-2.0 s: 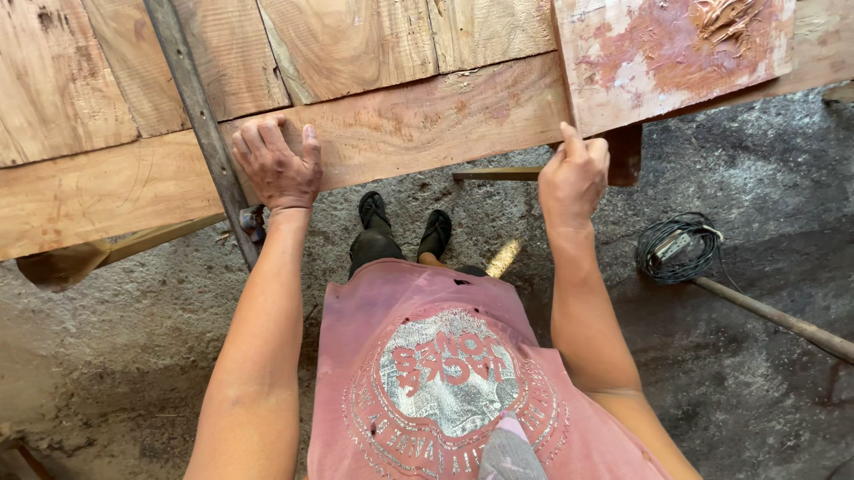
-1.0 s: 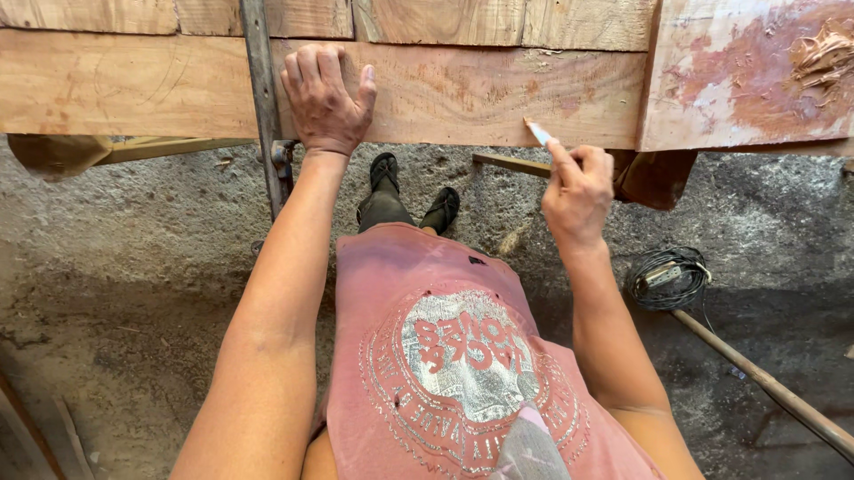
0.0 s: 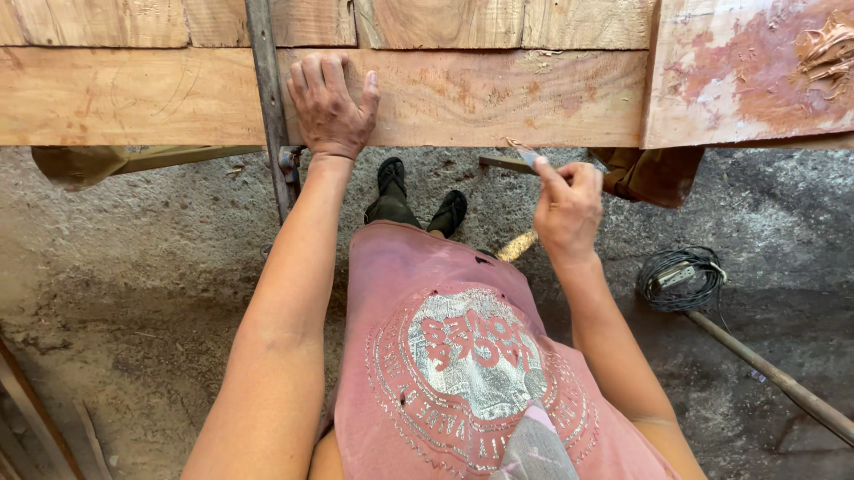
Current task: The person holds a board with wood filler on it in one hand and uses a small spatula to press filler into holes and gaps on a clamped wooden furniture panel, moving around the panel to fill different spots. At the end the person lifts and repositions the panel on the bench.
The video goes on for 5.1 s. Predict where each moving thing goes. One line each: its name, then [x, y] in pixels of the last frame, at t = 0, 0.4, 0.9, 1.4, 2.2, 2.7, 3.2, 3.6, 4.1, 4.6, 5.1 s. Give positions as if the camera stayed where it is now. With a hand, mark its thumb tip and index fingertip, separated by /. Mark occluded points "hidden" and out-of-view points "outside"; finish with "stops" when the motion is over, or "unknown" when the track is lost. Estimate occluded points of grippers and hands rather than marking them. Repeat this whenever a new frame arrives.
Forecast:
small metal spatula: [531, 159] [534, 157] [485, 148] [474, 144] [471, 143] [450, 103] [470, 78] [439, 101] [370, 79] [405, 82] [500, 56]
left hand: [373, 75]/[342, 62] [379, 76]/[347, 65] [376, 66]/[344, 54] [378, 57]/[348, 48] [393, 52]/[359, 42] [316, 102]/[280, 81] [352, 98]/[302, 52] [340, 99]/[296, 56] [348, 103]/[300, 59] [339, 112]/[307, 65] [344, 112]/[298, 69]
right hand: [545, 179]/[539, 160] [543, 180]/[537, 162] [503, 173]/[493, 155] [495, 163]/[485, 142] [493, 158]/[479, 145] [472, 122]/[456, 101] [487, 96]/[479, 82] [462, 111]/[446, 100] [405, 90]/[373, 75] [435, 93]/[413, 80] [515, 82]/[505, 58]

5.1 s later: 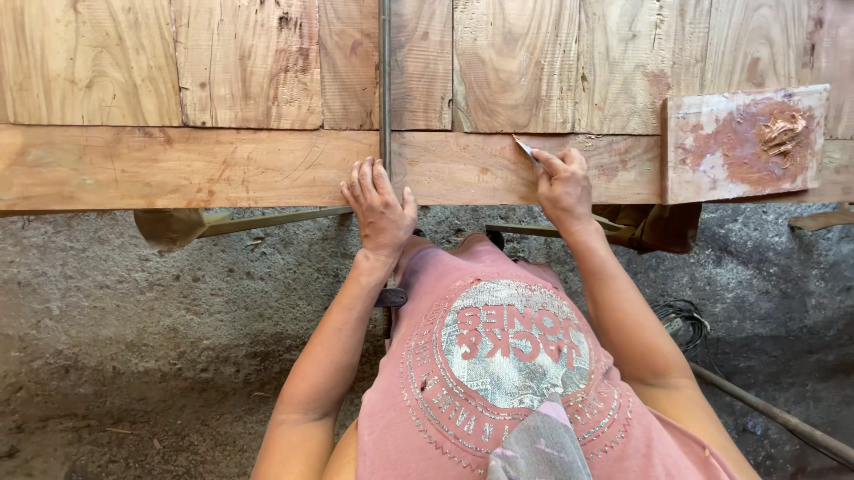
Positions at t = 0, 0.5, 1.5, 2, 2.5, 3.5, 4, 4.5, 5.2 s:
wooden board with filler: [743, 144] [743, 144] [758, 137] [775, 135] [769, 123] [808, 123] outside outside outside
small metal spatula: [531, 152] [524, 183] [762, 191] [757, 178] [789, 189] [666, 152] [776, 120] [763, 121] [767, 120]
left hand: [408, 192]/[376, 160] [399, 189]/[369, 158] [593, 188]/[569, 181] [586, 177]/[571, 175] [536, 187]/[524, 171] [573, 215]/[554, 198] [591, 208]/[569, 191] stops
right hand: [543, 170]/[535, 154] [540, 197]/[531, 186] [764, 205]/[769, 196] [759, 189]/[756, 187] [782, 206]/[793, 192] [685, 173]/[675, 156] [778, 139]/[781, 124] [771, 138]/[769, 124] [775, 132]/[770, 118]

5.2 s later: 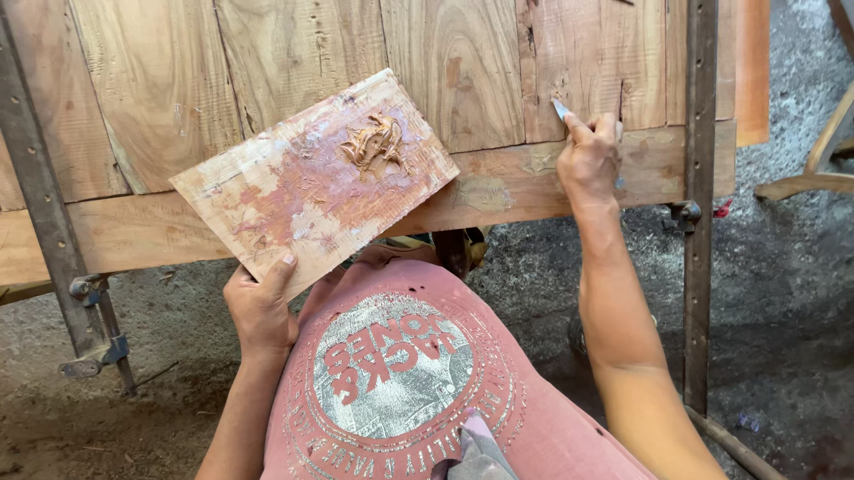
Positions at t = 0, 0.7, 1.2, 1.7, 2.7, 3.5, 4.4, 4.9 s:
small metal spatula: [564, 113] [567, 107] [582, 98] [573, 105] [572, 104] [549, 124] [530, 89] [535, 82]
right hand: [575, 126]/[568, 110] [579, 125]/[574, 114] [591, 114]/[583, 103] [590, 124]/[579, 107] [576, 118]/[571, 104] [571, 136]/[563, 119] [549, 94]/[541, 83] [547, 94]/[539, 81]

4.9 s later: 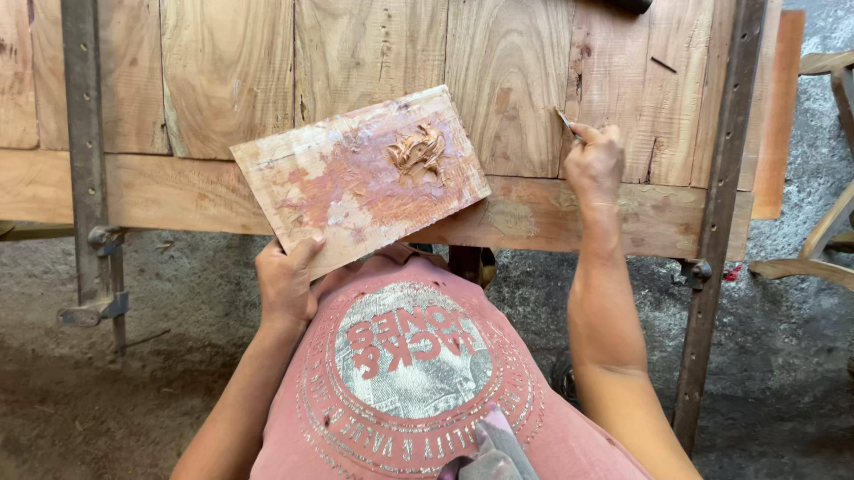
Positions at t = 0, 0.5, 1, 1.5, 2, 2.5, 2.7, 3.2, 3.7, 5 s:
wooden board with filler: [360, 179] [361, 177] [360, 178] [363, 180] [360, 177] [354, 177] [353, 178] [262, 196] [300, 196] [276, 130]
small metal spatula: [567, 125] [557, 130] [550, 119] [558, 126] [543, 123] [546, 134] [604, 131] [571, 227] [432, 216] [505, 232]
left hand: [318, 238]/[317, 226] [316, 238]/[314, 225] [316, 236]/[316, 224] [317, 234]/[318, 223] [313, 232]/[314, 219] [302, 229]/[305, 214] [308, 231]/[312, 221] [216, 259]/[215, 240] [273, 263]/[280, 251] [265, 221]/[299, 239]
right hand: [576, 139]/[571, 126] [572, 146]/[565, 130] [563, 134]/[556, 122] [568, 130]/[560, 117] [564, 130]/[549, 118] [569, 140]/[555, 127] [614, 144]/[607, 127] [575, 244]/[578, 226] [450, 233]/[441, 217] [524, 246]/[516, 233]

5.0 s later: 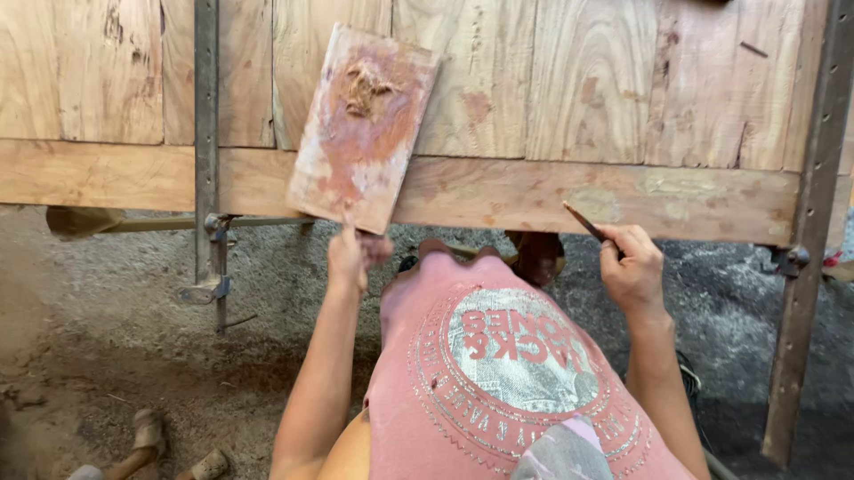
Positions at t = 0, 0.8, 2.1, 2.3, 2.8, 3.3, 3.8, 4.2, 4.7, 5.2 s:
small metal spatula: [590, 225] [582, 188] [554, 156] [547, 160] [550, 141] [547, 148] [554, 127] [548, 126] [552, 129] [546, 125]
left hand: [348, 216]/[376, 234] [475, 93]/[463, 102] [479, 101]/[461, 99] [480, 101]/[461, 98] [482, 101]/[461, 97] stops
right hand: [610, 239]/[602, 226] [599, 202]/[592, 187] [571, 169]/[558, 163] [571, 166]/[556, 159] [568, 153]/[555, 143] [563, 154]/[553, 149] [574, 135]/[562, 124] [571, 137]/[558, 127] [569, 142]/[559, 134] [562, 133]/[550, 125]

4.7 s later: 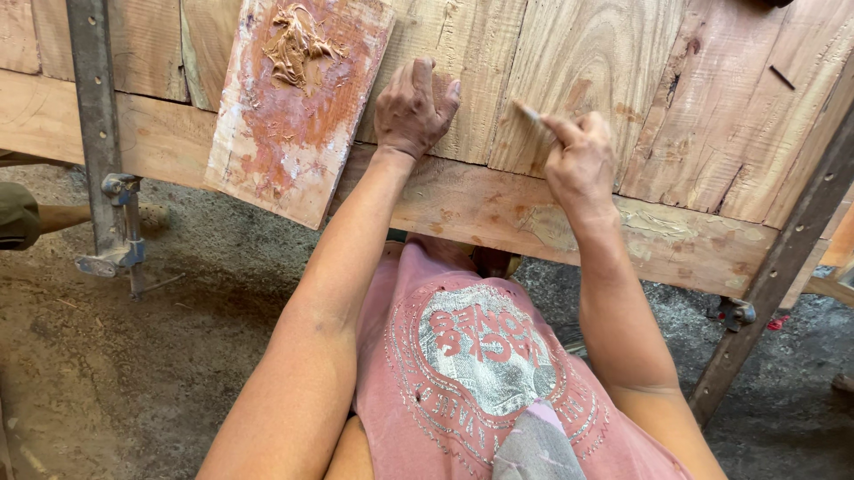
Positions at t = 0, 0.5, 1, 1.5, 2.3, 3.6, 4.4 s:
small metal spatula: [535, 117] [528, 114] [514, 118] [513, 123] [528, 119] [533, 94] [533, 62]
right hand: [551, 137]/[542, 124] [544, 128]/[533, 114] [535, 139]/[529, 124] [532, 143]/[521, 123] [541, 139]/[532, 123] [549, 110]/[539, 99] [551, 84]/[544, 67]

